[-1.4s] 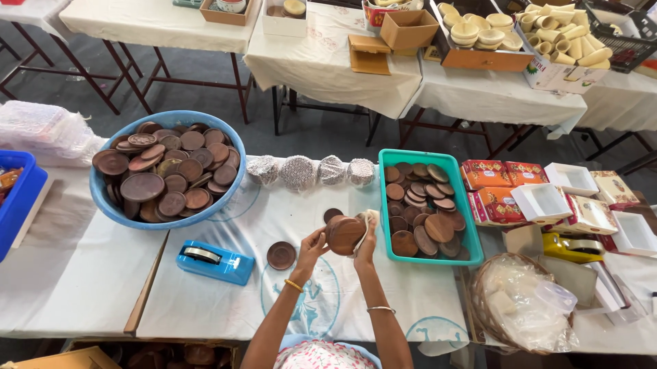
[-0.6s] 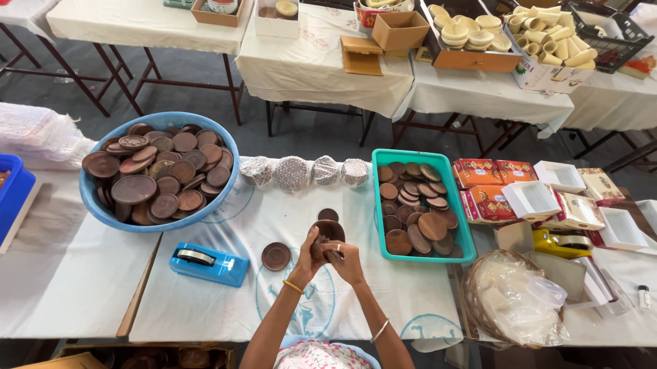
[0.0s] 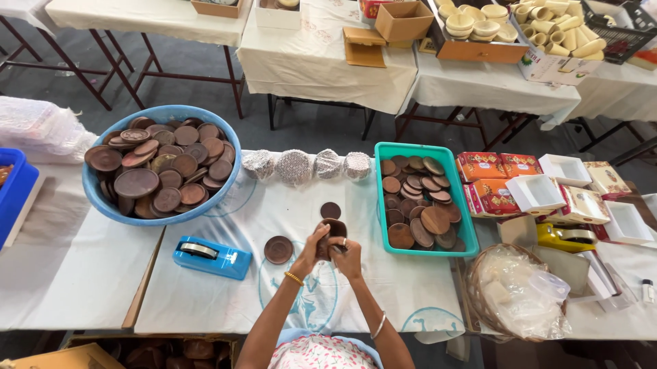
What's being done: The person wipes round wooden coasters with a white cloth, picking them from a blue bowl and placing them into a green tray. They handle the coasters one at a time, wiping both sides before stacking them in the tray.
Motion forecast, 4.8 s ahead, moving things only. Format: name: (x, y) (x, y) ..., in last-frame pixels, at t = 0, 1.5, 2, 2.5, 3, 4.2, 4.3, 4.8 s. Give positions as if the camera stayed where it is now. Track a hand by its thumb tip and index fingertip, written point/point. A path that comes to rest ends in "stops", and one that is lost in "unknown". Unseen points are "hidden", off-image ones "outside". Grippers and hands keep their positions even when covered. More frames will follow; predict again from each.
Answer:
white wiping cloth: (338, 247) (377, 264) stops
left hand: (327, 226)/(335, 225) (328, 264)/(301, 243) (328, 278)/(317, 254) (325, 278)/(316, 256) (323, 274)/(315, 252) (304, 257)/(299, 242) (301, 260)/(298, 246) (323, 259)/(325, 230)
right hand: (329, 249)/(325, 244) (414, 247)/(422, 243) (403, 211)/(419, 205) (444, 221)/(453, 240) (410, 223)/(429, 226) (333, 247)/(327, 241) (326, 254)/(321, 248) (336, 261)/(348, 244)

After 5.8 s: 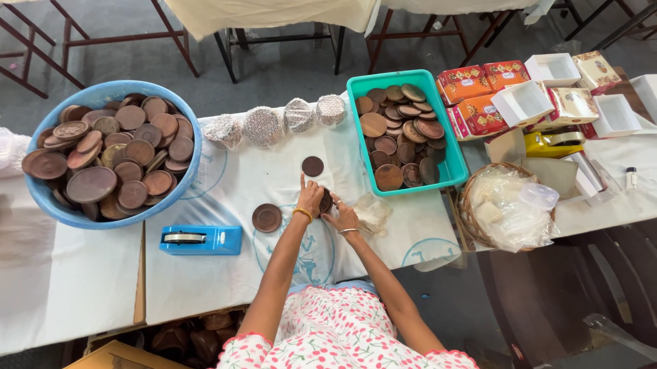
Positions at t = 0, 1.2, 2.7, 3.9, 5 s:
flower-carved wooden coaster: (323, 200) (341, 183) (387, 137) stops
left hand: (318, 212)/(318, 191) (348, 196)/(338, 173) (282, 192)/(277, 186) (328, 210)/(322, 181) (335, 207)/(324, 179)
right hand: (321, 216)/(331, 190) (406, 167)/(404, 153) (328, 185)/(330, 181) (432, 169)/(440, 163) (440, 150)/(445, 148)

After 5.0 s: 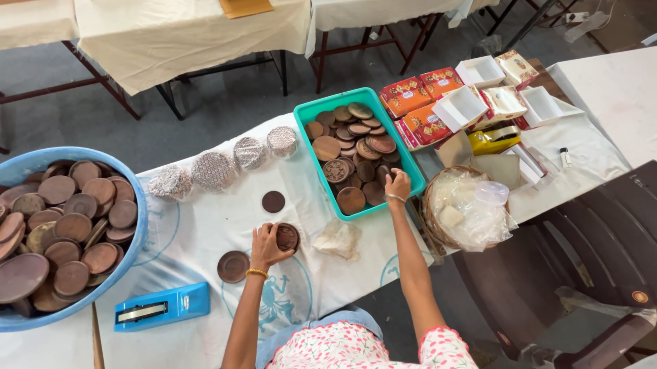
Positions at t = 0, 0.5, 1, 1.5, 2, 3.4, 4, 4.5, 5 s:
dark carved wooden coaster: (286, 237) (277, 236) (260, 239) (268, 241) (244, 249) (282, 233) hidden hidden hidden
plain dark wooden coaster: hidden hidden (380, 163) (299, 210) (280, 234) (309, 206) (280, 235) stops
left hand: (293, 251)/(277, 223) (283, 242)/(272, 225) (262, 249)/(255, 235) (280, 244)/(249, 227) (260, 248)/(227, 241) (293, 248)/(273, 222) (279, 252)/(236, 234) (263, 251)/(224, 239) (248, 254)/(216, 247)
right hand: (387, 173)/(391, 170) (370, 189)/(371, 173) (382, 171)/(401, 156) (308, 203)/(309, 197) (289, 232)/(287, 219) (305, 224)/(316, 188) (289, 250)/(277, 218) stops

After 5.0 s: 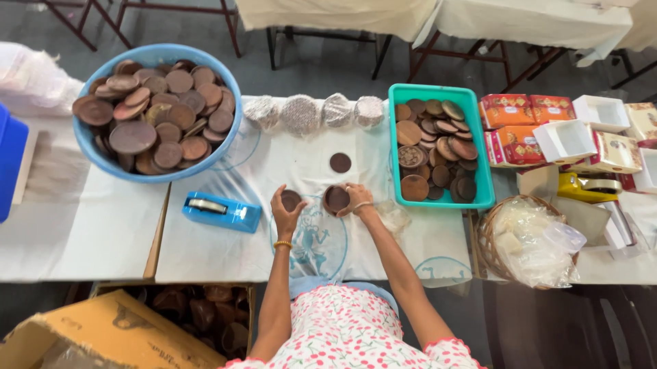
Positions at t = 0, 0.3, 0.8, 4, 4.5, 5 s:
plain dark wooden coaster: (338, 199) (338, 199) (342, 206) hidden hidden (380, 218)
brown wooden coaster: hidden hidden hidden (146, 83) (143, 72) (214, 107)
left hand: (310, 201)/(285, 184) (276, 190)/(262, 182) (181, 165)/(169, 158) (146, 86)/(135, 89) (142, 75)/(125, 78) (214, 113)/(206, 110)

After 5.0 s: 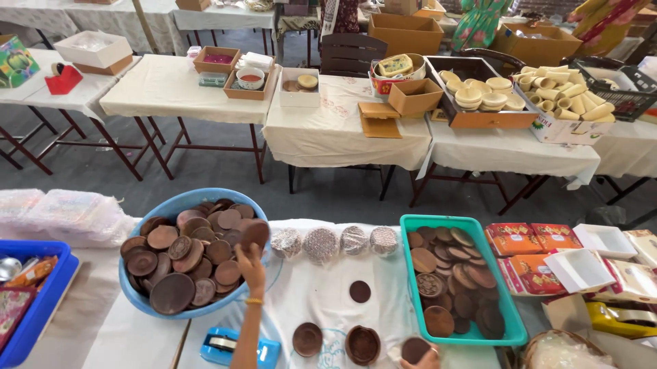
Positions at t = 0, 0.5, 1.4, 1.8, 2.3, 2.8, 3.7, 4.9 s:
brown wooden coaster: (255, 237) (350, 324) (372, 311) (371, 299) (359, 302) (389, 314) (367, 327) hidden
brown wooden coaster: hidden (339, 317) (353, 310) (352, 304) (335, 298) (317, 304) (320, 311) (368, 331)
small dark wooden coaster: hidden hidden (389, 313) (389, 303) (380, 329) (407, 349) (385, 358) (403, 342)
left hand: (254, 243)/(246, 239) (341, 321)/(329, 310) (342, 290)/(365, 287) (346, 289)/(363, 280) (350, 303)/(344, 281) (310, 290)/(315, 288) (314, 294)/(319, 294) (363, 349)/(366, 324)
right hand: (400, 358)/(440, 341) (388, 342)/(410, 335) (377, 303)/(400, 290) (392, 292)/(394, 282) (378, 297)/(374, 299) (402, 319)/(401, 319) (375, 333)/(383, 334) (414, 339)/(414, 332)

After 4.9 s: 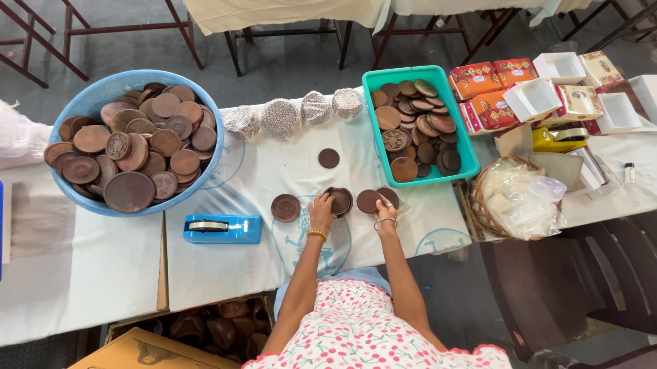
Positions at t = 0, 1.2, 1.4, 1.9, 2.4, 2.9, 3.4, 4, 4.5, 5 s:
small wooden bowl: (340, 202) (340, 202) (340, 202) (340, 202) (340, 202) (340, 202) (340, 202) (340, 202) (340, 202) (350, 224)
ringed wooden coaster: (285, 208) (336, 210) (336, 210) (337, 212) (324, 203) (290, 213) stops
plain dark wooden coaster: (388, 198) (383, 207) (383, 207) (382, 207) (383, 210) (352, 205) (339, 208) (337, 211) (339, 216) (348, 221)
left hand: (335, 215)/(334, 194) (342, 228)/(332, 191) (340, 229)/(327, 190) (336, 216)/(327, 194) (314, 199)/(310, 195) (279, 217)/(271, 217) (283, 216)/(276, 215) (287, 216)/(277, 215) (285, 224)/(276, 222) (348, 251)/(345, 201)
right hand: (378, 198)/(378, 193) (379, 214)/(391, 205) (393, 212)/(406, 205) (369, 215)/(397, 201) (398, 209)/(377, 203) (361, 210)/(364, 205) (343, 223)/(341, 220) (338, 228)/(338, 200) (341, 228)/(339, 223) (349, 241)/(346, 233)

